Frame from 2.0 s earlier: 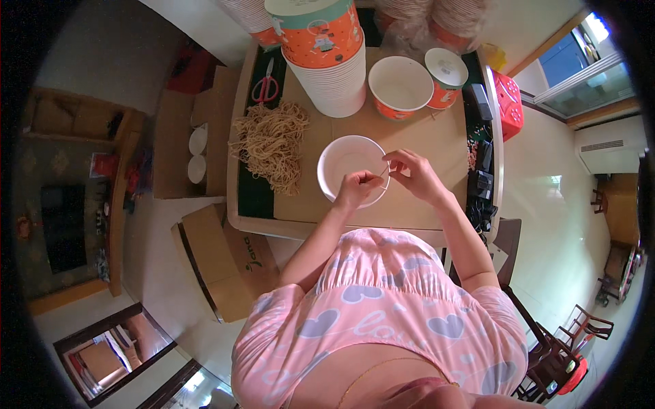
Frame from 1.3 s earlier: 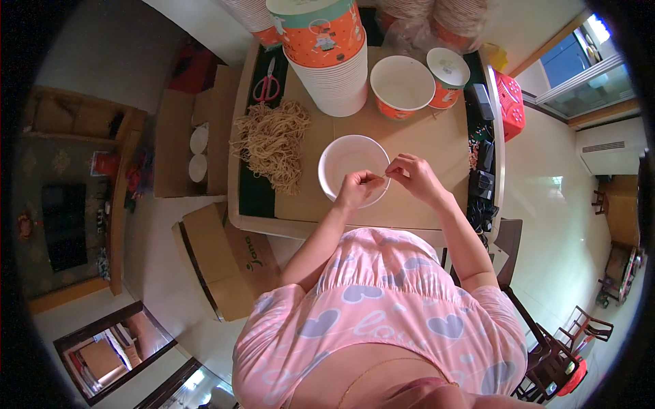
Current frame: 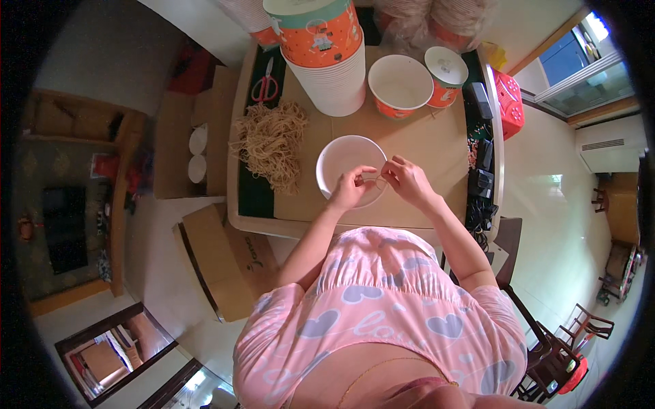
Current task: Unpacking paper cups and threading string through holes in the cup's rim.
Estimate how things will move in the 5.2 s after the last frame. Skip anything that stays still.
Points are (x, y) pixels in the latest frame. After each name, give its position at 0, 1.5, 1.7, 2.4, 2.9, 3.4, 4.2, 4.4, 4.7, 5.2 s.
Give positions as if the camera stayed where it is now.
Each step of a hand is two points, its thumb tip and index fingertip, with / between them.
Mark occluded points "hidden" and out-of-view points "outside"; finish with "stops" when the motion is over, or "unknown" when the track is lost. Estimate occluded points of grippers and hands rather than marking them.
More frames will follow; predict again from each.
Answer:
left hand: (375, 181)/(376, 175) (370, 171)/(372, 176) (371, 170)/(373, 177) (372, 174)/(374, 174) (369, 175)/(371, 176) (361, 175)/(363, 176) (360, 178)/(359, 178) (361, 177)/(360, 177) (359, 176)/(359, 176) (365, 176)/(365, 176)
right hand: (387, 175)/(389, 174) (384, 178)/(384, 176) (383, 179)/(382, 175) (382, 178)/(384, 176) (381, 179)/(382, 173) (375, 179)/(376, 176) stops

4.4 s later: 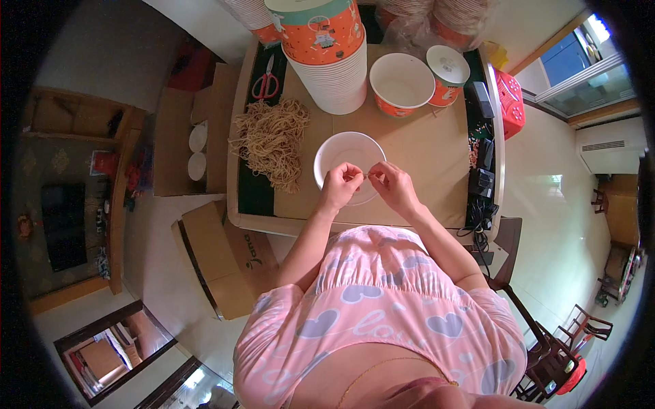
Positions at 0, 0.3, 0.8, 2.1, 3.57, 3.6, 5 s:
orange paper cup with white interior: (350, 166) (350, 166) (350, 166) (357, 199) (391, 198) (393, 196) (359, 182)
piece of tan string: (365, 175) (366, 173) (368, 172) (373, 172) (357, 158) (356, 157) (343, 195)
left hand: (361, 175)/(360, 176) (359, 174)/(359, 174) (365, 174)/(365, 174) (367, 174)/(366, 175) (345, 157)/(346, 159) (342, 156)/(342, 159) (323, 181)/(325, 180)
right hand: (374, 179)/(375, 175) (375, 178)/(377, 175) (375, 176)/(378, 174) (379, 176)/(379, 173) (390, 165)/(387, 161) (389, 164)/(386, 160) (362, 212)/(359, 214)

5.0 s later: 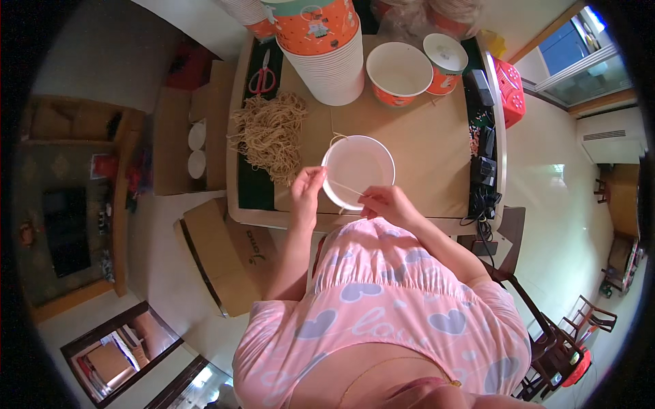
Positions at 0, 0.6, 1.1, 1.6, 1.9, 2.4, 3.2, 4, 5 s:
orange paper cup with white interior: (358, 173) (378, 151) (378, 154) (375, 143) (380, 145) (386, 145) (384, 145) (382, 144) (357, 161)
piece of tan string: (343, 186) (365, 181) (384, 193) (398, 161) (392, 154) (400, 147) (397, 152) (397, 151) (383, 160)
left hand: (322, 173)/(324, 172) (358, 179)/(360, 180) (386, 184)/(384, 176) (379, 154)/(378, 153) (383, 154)/(381, 152) (392, 157)/(396, 147) (392, 152)/(392, 149) (390, 154)/(393, 150) (383, 157)/(382, 158)
right hand: (362, 202)/(360, 205) (449, 150)/(446, 138) (419, 188)/(422, 181) (410, 164)/(407, 164) (398, 159)/(398, 156) (406, 153)/(403, 153) (400, 160)/(402, 158) (402, 156)/(406, 153) (391, 160)/(390, 155)

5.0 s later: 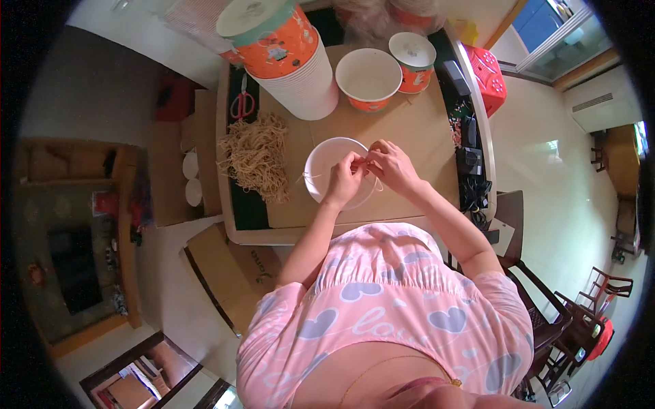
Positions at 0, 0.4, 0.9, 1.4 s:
left hand: (364, 164)/(363, 165) (373, 168)/(375, 168) (373, 172)/(373, 174) (338, 161)/(331, 150)

